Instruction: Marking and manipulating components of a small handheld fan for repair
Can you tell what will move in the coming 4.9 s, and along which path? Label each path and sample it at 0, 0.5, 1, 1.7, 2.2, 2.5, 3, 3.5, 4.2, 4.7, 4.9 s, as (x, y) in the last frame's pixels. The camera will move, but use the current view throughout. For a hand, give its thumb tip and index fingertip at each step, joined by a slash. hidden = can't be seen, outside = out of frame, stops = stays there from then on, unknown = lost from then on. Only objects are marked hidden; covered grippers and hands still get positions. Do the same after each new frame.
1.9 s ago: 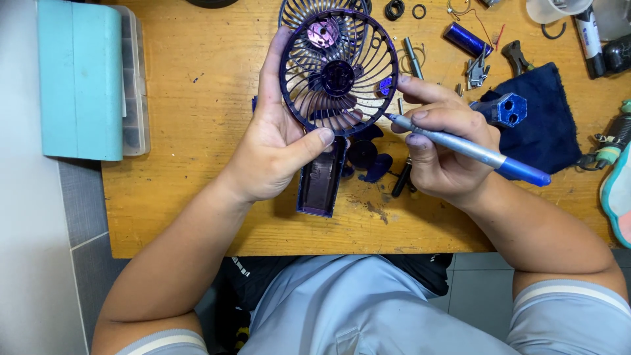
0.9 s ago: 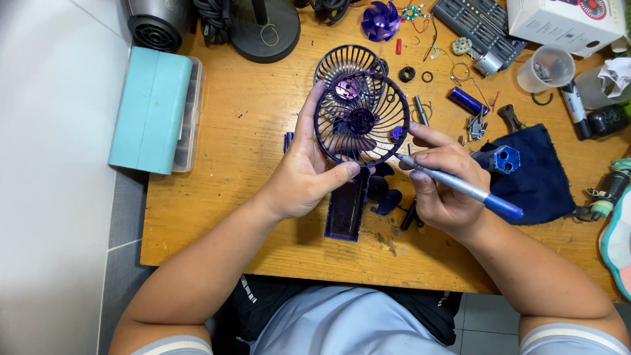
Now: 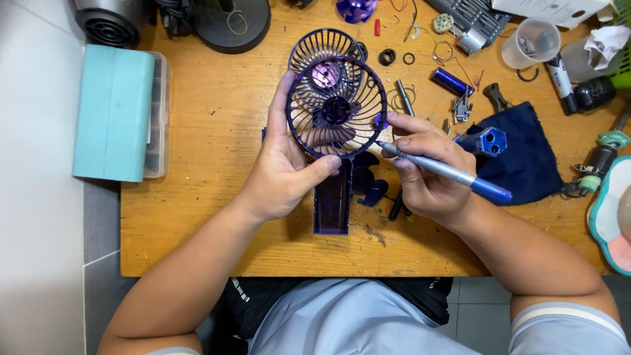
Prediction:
silver and blue marker pen: (445, 170) (443, 173) (440, 176) (446, 172) (448, 175) (442, 175) (438, 180) (434, 185) (434, 186) (428, 189) (424, 191)
left hand: (338, 158)/(289, 75) (339, 161)/(286, 75) (340, 161)/(284, 78) (338, 160)/(284, 78) (341, 165)/(285, 77) (342, 166)/(283, 82) (343, 165)/(280, 84) (344, 165)/(278, 86) (332, 173)/(276, 85) stops
right hand: (401, 157)/(403, 145) (400, 160)/(401, 149) (397, 163)/(398, 150) (402, 158)/(404, 147) (404, 161)/(406, 151) (399, 164)/(400, 152) (394, 168)/(394, 155) (390, 177)/(389, 160) (387, 177)/(388, 163) (385, 179)/(384, 164) (384, 181)/(379, 167)

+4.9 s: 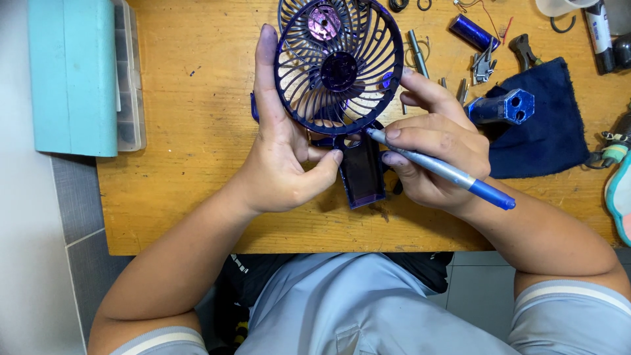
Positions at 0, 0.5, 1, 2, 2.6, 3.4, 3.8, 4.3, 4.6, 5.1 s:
purple fan housing half with grille and handle: (340, 81) (341, 82) (340, 81) (341, 83) (333, 73) (298, 72) (318, 87) (326, 99) stops
silver and blue marker pen: (441, 168) (445, 169) (456, 165) (480, 148) (468, 169) (416, 143) (466, 136) (467, 159) (466, 159) (457, 161)
left hand: (335, 147)/(262, 38) (336, 146)/(259, 40) (335, 146)/(259, 38) (336, 146)/(261, 34) (337, 137)/(254, 32) (276, 97)/(246, 20) (312, 104)/(320, 94) (321, 118)/(325, 94) (322, 120)/(325, 95) (321, 119)/(326, 100)
right hand: (393, 156)/(389, 138) (396, 158)/(391, 139) (402, 149)/(400, 135) (422, 132)/(425, 117) (413, 157)/(418, 141) (372, 147)/(399, 124) (447, 133)/(439, 103) (415, 143)/(425, 129) (413, 141)/(421, 128) (405, 142)/(410, 131)

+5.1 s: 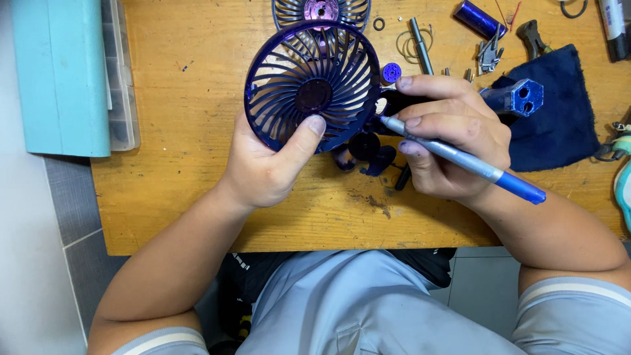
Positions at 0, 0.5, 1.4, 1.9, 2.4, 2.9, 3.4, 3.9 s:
silver and blue marker pen: (461, 159) (464, 156) (460, 162) (451, 165) (462, 159) (449, 166) (459, 163) (480, 145)
left hand: (318, 116)/(323, 95) (319, 117)/(323, 94) (316, 115)/(320, 96) (316, 114)/(318, 91) (317, 114)/(318, 90) (316, 114)/(317, 93) (317, 115)/(319, 95) (317, 116)/(311, 81)
right hand: (406, 139)/(411, 127) (408, 138)/(413, 125) (404, 145)/(406, 131) (397, 151)/(399, 135) (406, 137)/(410, 126) (396, 153)/(398, 136) (402, 146)/(406, 132) (426, 128)/(431, 117)

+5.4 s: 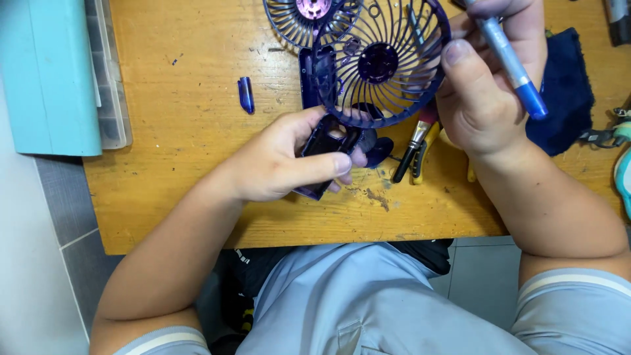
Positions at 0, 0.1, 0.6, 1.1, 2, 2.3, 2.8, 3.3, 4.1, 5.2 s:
purple fan housing half with grille and handle: (370, 79) (371, 80) (375, 79) (396, 93) (403, 105) (404, 106) (403, 105) (403, 105) (406, 110) (405, 110)
silver and blue marker pen: (508, 56) (504, 55) (482, 158) (468, 142) (471, 151) (471, 151) (470, 152) (481, 147) (479, 153) (473, 160)
left hand: (344, 160)/(360, 125) (347, 161)/(355, 134) (339, 152)/(354, 139) (343, 158)/(358, 127) (353, 173)/(360, 130) (355, 174)/(360, 130) (355, 173)/(362, 132) (354, 174)/(363, 132) (357, 178)/(363, 133) (356, 179)/(364, 135)
right hand: (452, 49)/(476, 14) (465, 40)/outside (440, 133)/(431, 120) (422, 121)/(427, 114) (425, 124)/(428, 111) (423, 124)/(426, 111) (424, 125)/(424, 114) (431, 123)/(433, 115) (432, 130)/(431, 120) (425, 135)/(424, 122)

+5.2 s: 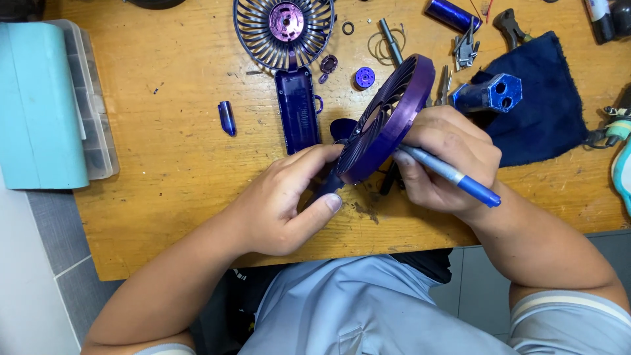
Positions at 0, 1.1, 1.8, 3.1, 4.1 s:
silver and blue marker pen: (450, 175) (454, 175) (455, 181) (457, 180) (462, 179)

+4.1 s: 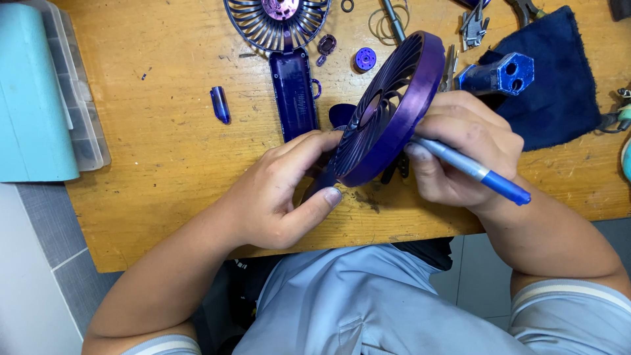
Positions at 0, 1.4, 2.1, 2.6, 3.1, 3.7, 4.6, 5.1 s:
silver and blue marker pen: (470, 168) (473, 171) (465, 177) (460, 175) (457, 177) (459, 175) (453, 200) (463, 196)
right hand: (413, 146)/(412, 132) (412, 150)/(411, 135) (406, 156)/(404, 139) (404, 155)/(403, 138) (402, 156)/(400, 140) (402, 156)/(402, 139) (399, 176)/(395, 157) (405, 169)/(404, 151)

